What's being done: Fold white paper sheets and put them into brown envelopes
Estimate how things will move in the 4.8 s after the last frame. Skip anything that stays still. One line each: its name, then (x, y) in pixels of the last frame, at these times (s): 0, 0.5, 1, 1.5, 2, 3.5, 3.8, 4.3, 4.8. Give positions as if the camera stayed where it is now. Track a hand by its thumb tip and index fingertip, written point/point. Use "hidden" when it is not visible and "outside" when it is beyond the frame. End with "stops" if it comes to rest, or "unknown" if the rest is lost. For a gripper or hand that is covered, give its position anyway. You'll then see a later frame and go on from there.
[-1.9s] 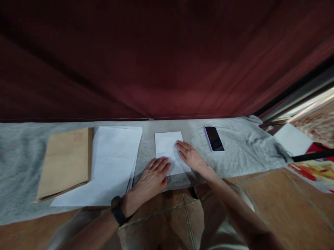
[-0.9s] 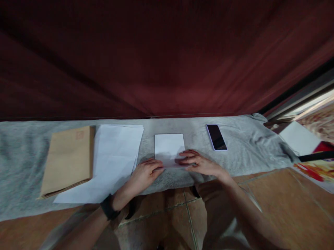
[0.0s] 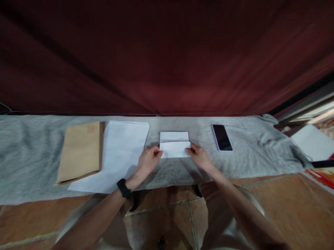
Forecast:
folded white paper sheet: (175, 145) (174, 145) (174, 145) (174, 144) (176, 132) (174, 146) (173, 144) (174, 146) (171, 145)
left hand: (161, 152)/(160, 157) (161, 152)/(160, 154) (161, 151)/(160, 144) (162, 150)/(160, 143) (167, 144)/(162, 146) (167, 149)/(167, 138) (174, 149)/(171, 138) (168, 147)/(165, 137) (165, 146)/(165, 136)
right hand: (187, 149)/(189, 154) (187, 149)/(187, 150) (187, 149)/(187, 147) (187, 148)/(188, 147) (198, 133)/(194, 135) (169, 157)/(169, 145) (174, 154)/(170, 144) (185, 145)/(186, 137) (171, 145)/(170, 136)

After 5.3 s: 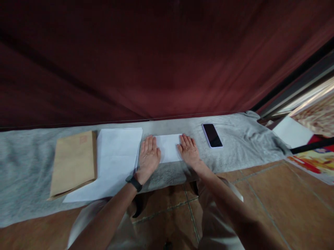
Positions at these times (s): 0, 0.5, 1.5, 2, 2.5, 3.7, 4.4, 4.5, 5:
folded white paper sheet: (168, 148) (166, 147) (168, 148) (172, 124) (171, 146) (170, 144) stops
left hand: (158, 150)/(156, 138) (168, 156)/(168, 145) (159, 155)/(157, 145) (154, 144)/(145, 126) (167, 163)/(171, 164) (159, 147)/(157, 142) (158, 146)/(160, 144) stops
right hand: (179, 146)/(181, 137) (168, 152)/(166, 142) (182, 142)/(183, 143) (184, 142)/(180, 140) (181, 161)/(177, 162) (181, 143)/(183, 145) (180, 139)/(183, 138) (180, 138)/(183, 136) (170, 147)/(170, 138)

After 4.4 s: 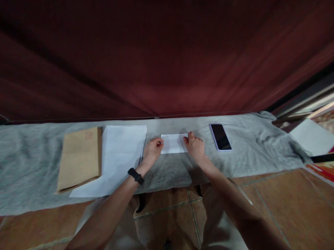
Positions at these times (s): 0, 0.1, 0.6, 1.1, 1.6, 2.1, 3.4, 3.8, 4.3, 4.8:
left hand: (162, 145)/(164, 143) (162, 145)/(164, 144) (162, 145)/(164, 143) (163, 144)/(165, 141) (174, 151)/(171, 140) (167, 150)/(165, 139) (168, 154)/(174, 145) (172, 152)/(174, 144) (176, 154)/(178, 144) (171, 150)/(170, 139)
right hand: (185, 139)/(189, 138) (186, 138)/(189, 136) (174, 147)/(175, 138) (174, 148)/(176, 138) (177, 148)/(176, 138) (185, 146)/(186, 136) (185, 146)/(184, 137) (189, 145)/(187, 136) (187, 143)/(185, 135) (182, 142)/(180, 135)

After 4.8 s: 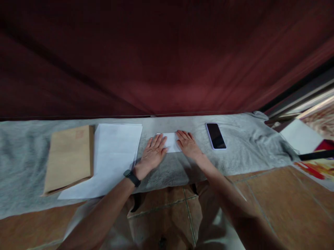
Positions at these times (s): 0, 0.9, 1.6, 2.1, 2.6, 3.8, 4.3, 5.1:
folded white paper sheet: (171, 142) (175, 146) (168, 137) (176, 145) (176, 146) (174, 148) (178, 148) (181, 151)
left hand: (166, 149)/(166, 138) (168, 149)/(167, 137) (166, 141)/(170, 142) (163, 146)/(164, 142) (165, 149)/(164, 145) (170, 153)/(168, 141) (168, 153)/(165, 141) (87, 147)/(62, 146)
right hand: (178, 141)/(175, 133) (182, 138)/(180, 136) (178, 134)/(176, 135) (182, 139)/(179, 138) (174, 143)/(168, 138) (180, 150)/(180, 140) (190, 145)/(191, 143) (188, 144)/(190, 146)

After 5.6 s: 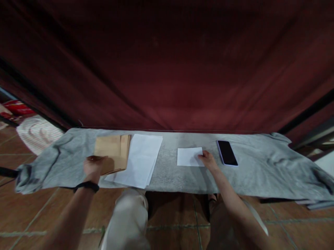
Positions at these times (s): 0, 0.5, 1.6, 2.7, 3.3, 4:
folded white paper sheet: (190, 157) (193, 144) stops
brown envelope: (130, 142) (147, 129) (185, 140) (181, 151) (183, 155) (186, 162)
right hand: (199, 156)/(198, 156) (191, 152)/(188, 149) (199, 146)/(197, 148) (196, 154)/(194, 153) (201, 161)/(199, 165) (202, 173)/(195, 171)

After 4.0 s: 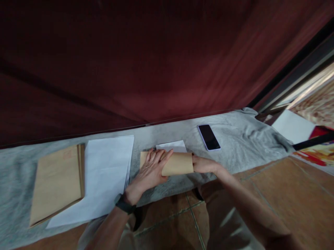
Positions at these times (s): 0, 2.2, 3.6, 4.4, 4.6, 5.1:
folded white paper sheet: (172, 148) (172, 148) (172, 148) (175, 156) stops
brown envelope: (167, 164) (176, 170) (161, 164) (146, 155) (145, 155) (137, 153)
left hand: (166, 173)/(173, 150) (162, 175)/(175, 157) (159, 173)/(168, 152) (151, 164)/(148, 143) (150, 164)/(147, 143) (143, 163)/(137, 141)
right hand: (188, 169)/(180, 170) (157, 170)/(146, 158) unknown

